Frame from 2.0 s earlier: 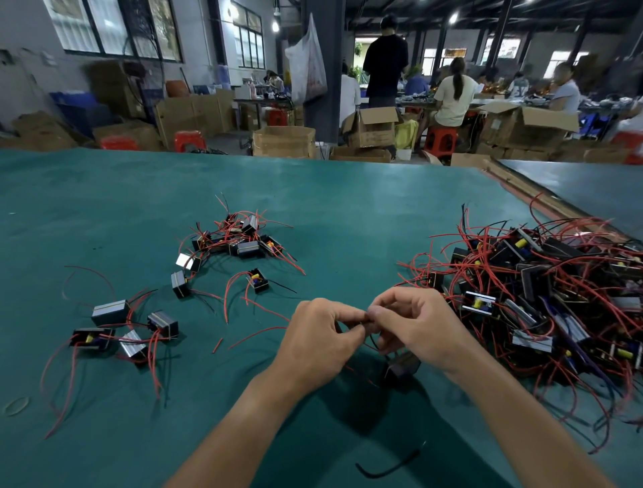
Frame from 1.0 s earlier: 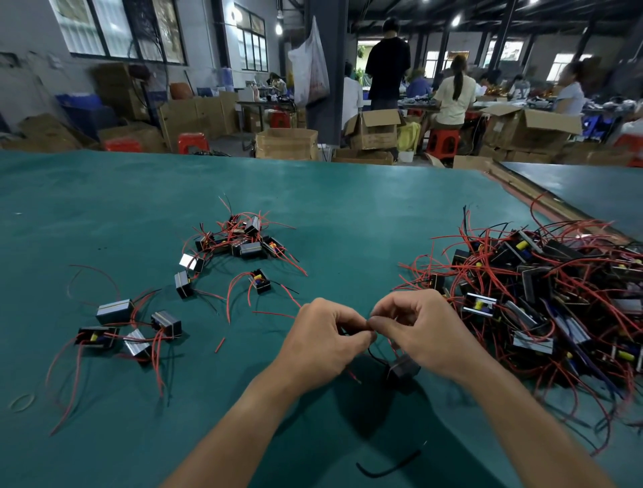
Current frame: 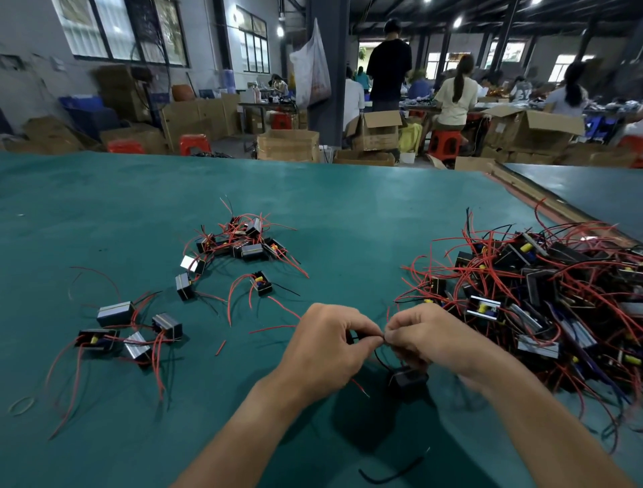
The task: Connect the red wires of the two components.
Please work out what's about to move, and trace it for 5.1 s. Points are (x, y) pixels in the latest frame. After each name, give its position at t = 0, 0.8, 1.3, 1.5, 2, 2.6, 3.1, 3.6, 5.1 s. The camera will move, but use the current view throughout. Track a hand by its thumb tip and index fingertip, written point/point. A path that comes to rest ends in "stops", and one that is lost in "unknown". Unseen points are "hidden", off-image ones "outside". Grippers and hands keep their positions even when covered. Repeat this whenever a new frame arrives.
left hand: (381, 337)/(383, 337) (367, 328)/(373, 336) (370, 330)/(377, 340) (372, 331)/(377, 340) (370, 328)/(376, 340) (374, 335)/(378, 343) (380, 334)/(382, 336) (371, 333)/(377, 345) (356, 334)/(354, 339)
right hand: (383, 337)/(390, 351) (372, 334)/(376, 336) (369, 335)/(377, 337) (372, 333)/(382, 342) (374, 324)/(381, 325) (376, 335)/(384, 345) (378, 341)/(384, 340) (383, 347)/(374, 340) (383, 343)/(386, 343)

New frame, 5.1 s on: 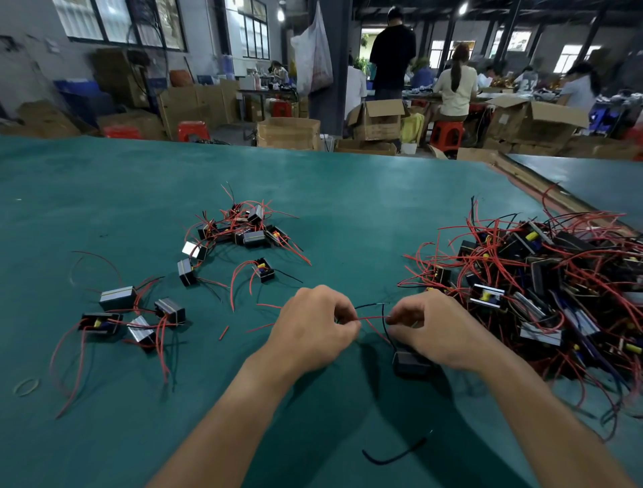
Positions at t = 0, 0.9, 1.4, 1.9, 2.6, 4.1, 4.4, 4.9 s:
black and silver component with red wires: (412, 363) (414, 370) (390, 346) (374, 354) (388, 345) (397, 355) stops
left hand: (360, 320)/(358, 325) (377, 323)/(398, 319) (364, 308)/(370, 295) (368, 319)/(371, 301) (361, 340)/(357, 325) (362, 308)/(365, 313) (369, 307)/(373, 314) (370, 307)/(374, 317)
right hand: (386, 329)/(389, 329) (383, 350)/(390, 341) (382, 318)/(386, 317) (376, 359)/(373, 352) (369, 325)/(371, 335) (373, 311)/(381, 324) (374, 317)/(379, 327) (376, 318)/(380, 324)

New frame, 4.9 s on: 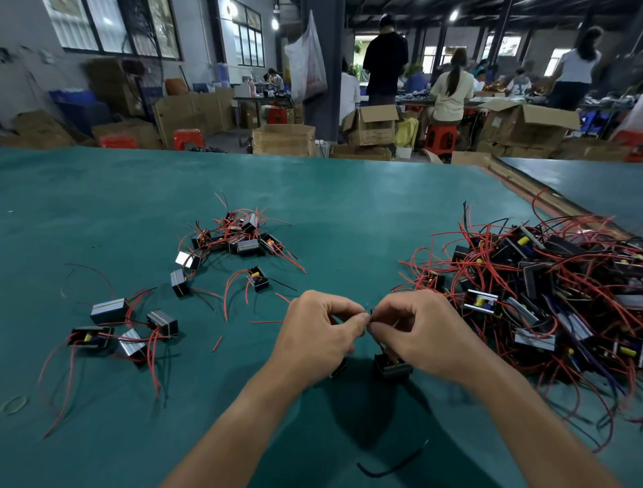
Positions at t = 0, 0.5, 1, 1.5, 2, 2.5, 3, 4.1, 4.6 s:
black and silver component with red wires: (338, 370) (339, 375) (340, 368) (341, 361) (335, 372) (344, 373) (352, 375) hidden hidden
left hand: (363, 314)/(367, 324) (371, 320)/(375, 324) (373, 320)/(372, 327) (367, 318)/(374, 329) (367, 326)/(373, 341) (381, 336)/(386, 347) (381, 331)/(385, 342) (380, 328)/(381, 336) (379, 328)/(377, 329)
right hand: (368, 326)/(372, 332) (373, 312)/(369, 312) (376, 313)/(379, 324) (375, 320)/(377, 324) (370, 334)/(371, 330) (378, 336)/(394, 342) (380, 316)/(394, 336) (381, 329)/(392, 343) (376, 321)/(384, 338)

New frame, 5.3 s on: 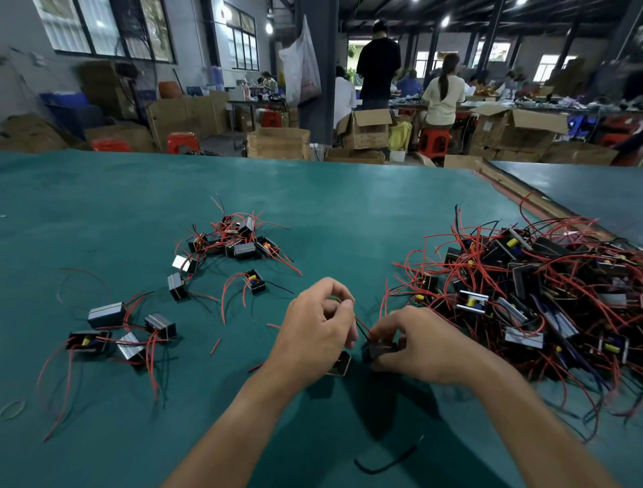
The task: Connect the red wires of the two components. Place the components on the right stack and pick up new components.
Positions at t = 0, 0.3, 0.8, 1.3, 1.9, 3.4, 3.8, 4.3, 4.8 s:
black and silver component with red wires: (380, 352) (485, 235) (427, 253) stops
black and silver component with red wires: (340, 364) (411, 255) (413, 281) stops
black and silver component with red wires: (160, 327) (160, 327) (160, 327) (160, 327) (195, 317) (329, 332) (322, 329) (324, 326) (324, 322)
black and silver component with red wires: (132, 349) (132, 349) (132, 349) (132, 349) hidden (376, 344) (375, 357) (372, 357) (371, 362)
left hand: (348, 301)/(350, 308) (311, 274)/(311, 261) (308, 282)/(296, 312) (275, 288)/(271, 292) (202, 326)/(205, 313) (327, 337)/(318, 330) (326, 335)/(319, 364) (326, 352)/(325, 354) (333, 351)/(325, 333)
right hand: (371, 364)/(370, 354) (471, 232)/(478, 230) (417, 280)/(421, 257) (367, 327)/(365, 325) (365, 331)/(366, 336) (368, 354)/(384, 346) (384, 370)/(379, 361) (365, 337)/(373, 348) (367, 359)/(360, 346)

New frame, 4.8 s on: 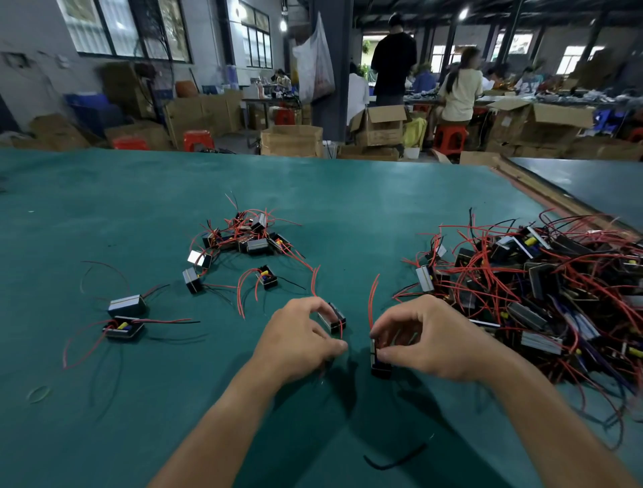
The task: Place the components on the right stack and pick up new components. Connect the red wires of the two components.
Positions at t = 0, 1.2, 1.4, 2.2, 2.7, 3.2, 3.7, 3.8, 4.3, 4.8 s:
left hand: (343, 347)/(335, 329) (330, 353)/(363, 342) (354, 353)/(365, 344) (346, 311)/(337, 306) (360, 334)/(347, 319) (360, 341)/(365, 335) (356, 321)/(345, 321) (360, 326)/(351, 329) (372, 327)/(372, 341) (360, 336)/(365, 357)
right hand: (377, 355)/(370, 343) (377, 335)/(389, 348) (377, 334)/(389, 346) (374, 328)/(374, 336) (368, 330)/(369, 335) (371, 321)/(357, 321) (372, 316)/(362, 319) (371, 317)/(362, 318) (374, 326)/(366, 318) (370, 334)/(368, 331)

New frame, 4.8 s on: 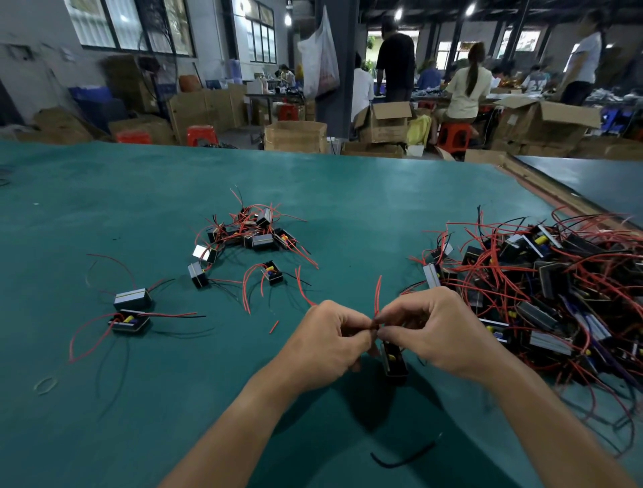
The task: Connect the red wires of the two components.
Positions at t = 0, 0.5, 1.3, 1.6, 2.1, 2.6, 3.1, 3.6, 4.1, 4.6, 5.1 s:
left hand: (367, 333)/(373, 354) (371, 334)/(376, 344) (382, 337)/(377, 336) (381, 329)/(381, 332) (380, 326)/(382, 331) (380, 333)/(382, 335) (378, 337)/(385, 333) (379, 333)/(382, 329) (379, 337)/(380, 331) (381, 332)/(375, 329) (380, 335)/(365, 325)

